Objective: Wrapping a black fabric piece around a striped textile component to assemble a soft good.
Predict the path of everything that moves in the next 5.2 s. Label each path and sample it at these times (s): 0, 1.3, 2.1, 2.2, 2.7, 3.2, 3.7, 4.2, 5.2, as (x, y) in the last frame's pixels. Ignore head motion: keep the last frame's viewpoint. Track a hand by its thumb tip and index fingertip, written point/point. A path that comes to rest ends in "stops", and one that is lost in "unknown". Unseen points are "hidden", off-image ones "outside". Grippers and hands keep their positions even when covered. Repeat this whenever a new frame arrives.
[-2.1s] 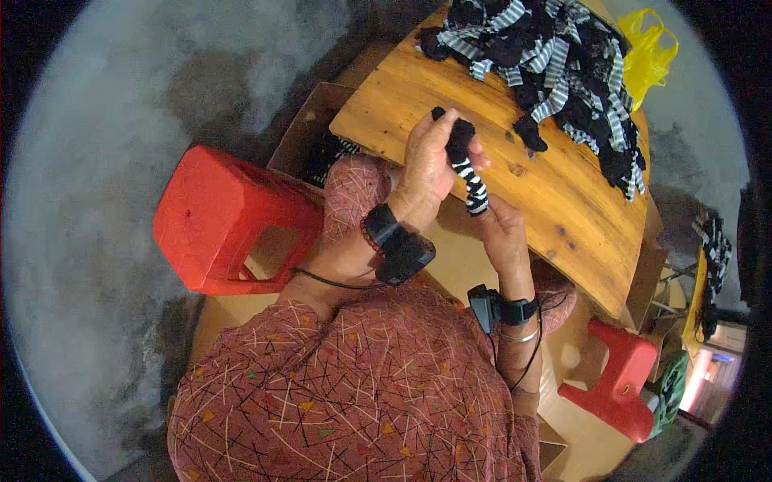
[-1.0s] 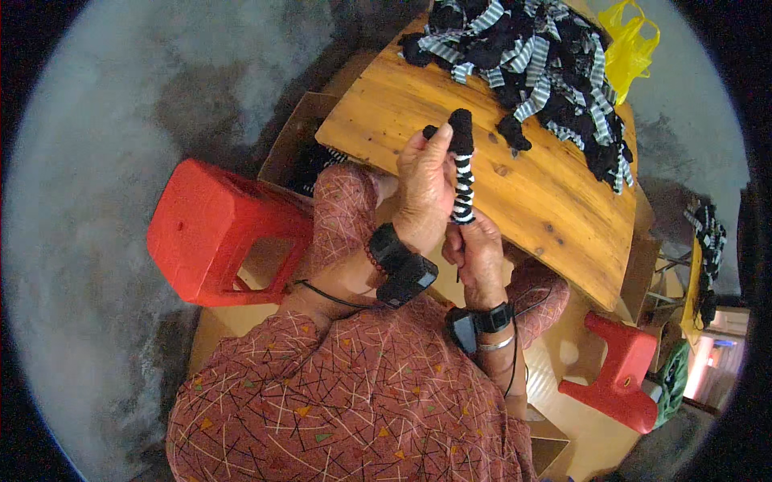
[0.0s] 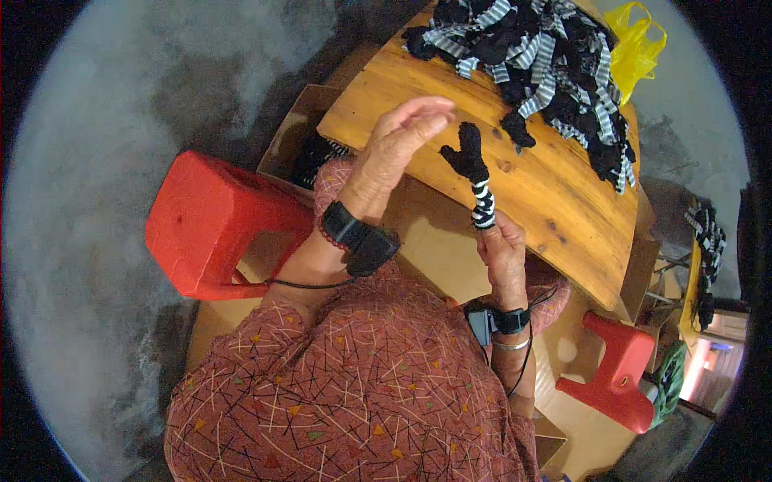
black-and-white striped fabric leg with black foot: (479, 183) (472, 178) (472, 186) (471, 187) (468, 191) (467, 192) (464, 187) (453, 192) (451, 191)
left hand: (439, 120)/(444, 104) (463, 130)/(472, 131) (448, 132)/(454, 122) (456, 141)/(470, 140) (458, 137)/(464, 136) (451, 147)/(465, 154) (451, 138)/(453, 137) (441, 143)/(450, 143) (440, 147)/(448, 144)
right hand: (485, 217)/(475, 221) (468, 216)/(458, 217) (483, 218)/(478, 220) (483, 220)/(478, 222) (472, 224)/(461, 228) (478, 223)/(472, 227) (475, 228)/(465, 232) (468, 221)/(456, 231) (464, 218)/(453, 225)

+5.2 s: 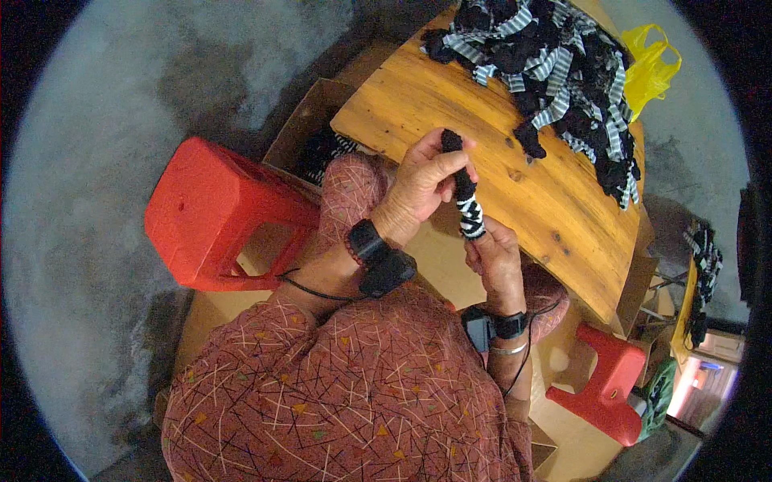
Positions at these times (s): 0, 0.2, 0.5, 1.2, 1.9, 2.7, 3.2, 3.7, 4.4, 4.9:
black-and-white striped fabric leg with black foot: (466, 196) (468, 200) (471, 205) (477, 195) (500, 202) (499, 214) (505, 197) (498, 197) (497, 196) (510, 200)
thin black stick with gold band: hidden hidden hidden hidden hidden (488, 281) (505, 259) (497, 262) (485, 265) hidden
left hand: (461, 152)/(468, 150) (459, 141)/(472, 145) (462, 143)/(475, 152) (473, 139)/(485, 151) (509, 159)/(511, 160) (507, 166)/(511, 178) (498, 164)/(497, 169) (499, 150)/(500, 159) (503, 157)/(500, 175) (517, 146)/(522, 157)
right hand: (475, 224)/(464, 231) (479, 234)/(469, 240) (473, 236)/(462, 242) (487, 231)/(474, 237) (498, 232)/(483, 235) (497, 243)/(483, 247) (513, 232)/(494, 235) (502, 236)/(493, 242) (493, 230)/(478, 234) (511, 236)/(499, 242)

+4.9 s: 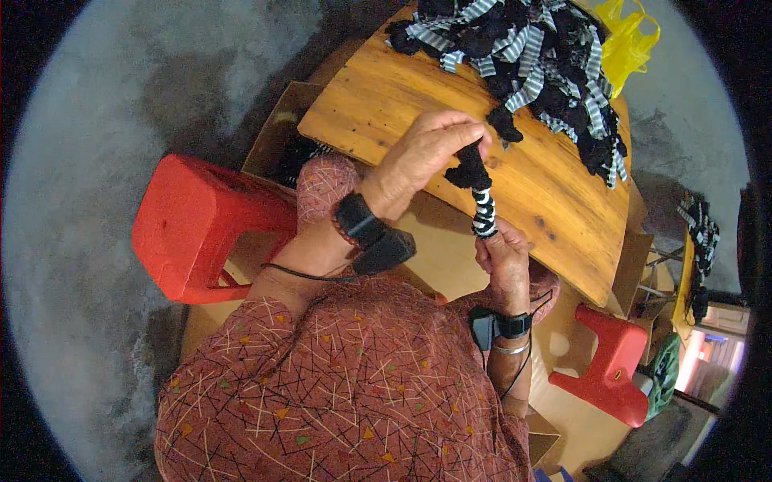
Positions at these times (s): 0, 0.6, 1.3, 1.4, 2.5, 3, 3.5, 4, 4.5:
black-and-white striped fabric leg with black foot: (481, 189) (474, 191) (466, 187) (466, 188) (447, 224) (456, 199) (455, 200) (462, 196) (471, 195)
thin black stick with gold band: hidden hidden hidden hidden hidden (471, 275) (473, 274) (472, 271) (464, 257)
left hand: (481, 131)/(489, 142) (467, 126)/(478, 140) (467, 123)/(480, 128) (464, 122)/(477, 129) (472, 186)/(454, 195) (440, 134)/(452, 126) (457, 182)/(463, 167) (463, 153)/(466, 162) (479, 161)/(480, 174)
right hand: (487, 226)/(476, 233) (467, 223)/(455, 228) (473, 225)/(461, 229) (469, 223)/(457, 226) (487, 258)/(476, 248) (468, 248)/(452, 259) (470, 248)/(453, 259) (474, 242)/(456, 253) (469, 230)/(455, 243)

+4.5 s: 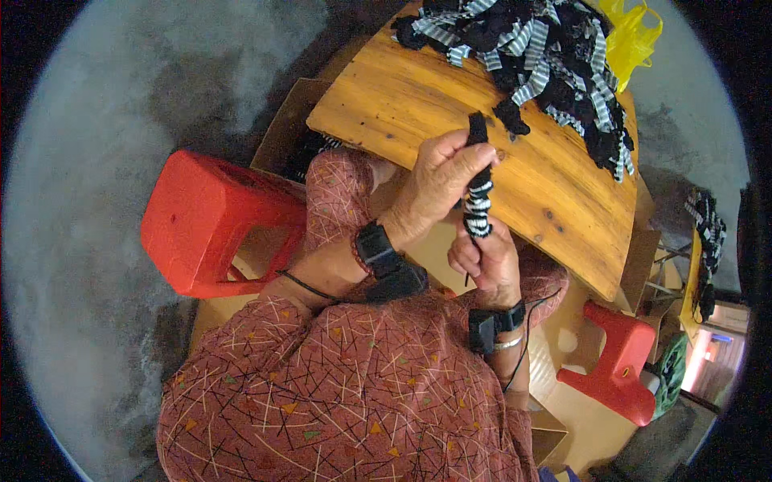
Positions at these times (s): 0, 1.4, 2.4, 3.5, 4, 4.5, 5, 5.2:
black-and-white striped fabric leg with black foot: (480, 186) (474, 181) (461, 176) (469, 164) (469, 165) stops
left hand: (488, 151)/(489, 165) (469, 131)/(473, 144) (461, 131)/(464, 138) (454, 110)/(465, 124) (470, 119)/(473, 134) (455, 118)/(463, 132) (449, 116)/(455, 125) (461, 125)/(465, 135)
right hand: (479, 221)/(465, 234) (475, 221)/(461, 230) (464, 217)/(451, 225) (470, 207)/(464, 213) (477, 212)/(461, 224) (475, 207)/(472, 209) (472, 212)/(467, 218) (470, 214)/(461, 221)

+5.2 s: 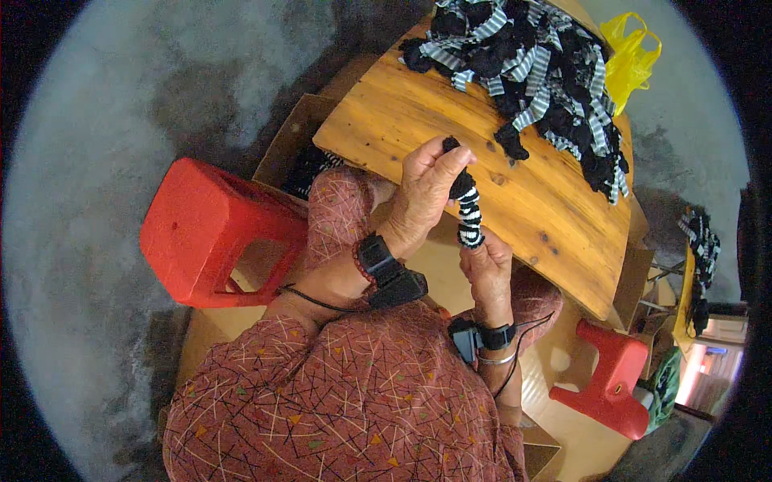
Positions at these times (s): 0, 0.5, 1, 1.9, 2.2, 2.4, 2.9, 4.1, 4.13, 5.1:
black-and-white striped fabric leg with black foot: (467, 194) (456, 189) (458, 193) (472, 199) (481, 199) (492, 199) (498, 199) (465, 183) (463, 182) (466, 228)
thin black stick with gold band: hidden hidden hidden (477, 271) (479, 270) (485, 268) (487, 268) hidden hidden (519, 203)
left hand: (465, 152)/(468, 161) (433, 134)/(452, 147) (450, 138)/(460, 150) (461, 189)/(457, 186) (458, 192)/(457, 190) (457, 189)/(455, 191) (458, 185)/(455, 185) (461, 170)/(466, 162) (459, 168)/(463, 160) (476, 208)/(485, 206)
right hand: (470, 236)/(461, 243) (463, 234)/(454, 237) (460, 236)/(447, 239) (483, 247)/(467, 253) (486, 249)/(472, 254) (494, 248)/(480, 253) (499, 247)/(483, 248) (488, 238)/(492, 238) (488, 238)/(492, 238) (503, 226)/(498, 231)

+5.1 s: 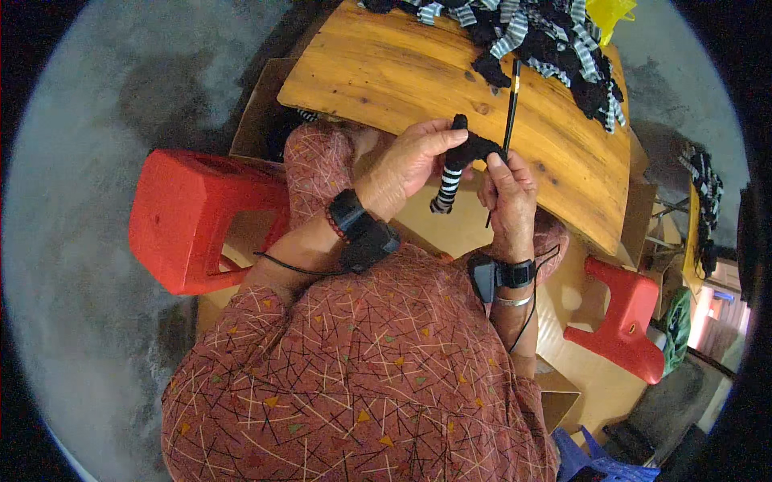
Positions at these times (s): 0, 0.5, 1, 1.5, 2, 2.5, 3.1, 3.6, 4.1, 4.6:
black-and-white striped fabric leg with black foot: (455, 164) (441, 159) (447, 165) (369, 155) (267, 98) hidden hidden hidden hidden hidden
thin black stick with gold band: (509, 130) (489, 134) (507, 134) (480, 118) (471, 109) (530, 111) (530, 110) (530, 109) (532, 106) (511, 147)
grey striped inside-out fabric leg with black foot: (502, 49) (502, 49) (502, 49) (502, 49) (502, 49) (502, 49) (503, 58) (475, 150) (475, 137) (454, 126)
left hand: (462, 139)/(472, 137) (451, 125)/(458, 126) (455, 159)/(458, 159) (365, 152)/(365, 143) (233, 87)/(244, 93) (232, 94)/(251, 82) (404, 109)/(421, 109) (453, 141)/(469, 114) (458, 166)/(465, 165) (458, 145)/(460, 139)
right hand: (495, 156)/(490, 162) (481, 160)/(477, 168) (496, 138)/(492, 146) (473, 137)/(465, 139) (465, 141)/(460, 144) (522, 129)/(520, 133) (498, 99)/(504, 94) (515, 158)/(511, 150) (516, 124)/(514, 124) (487, 168)/(488, 167)

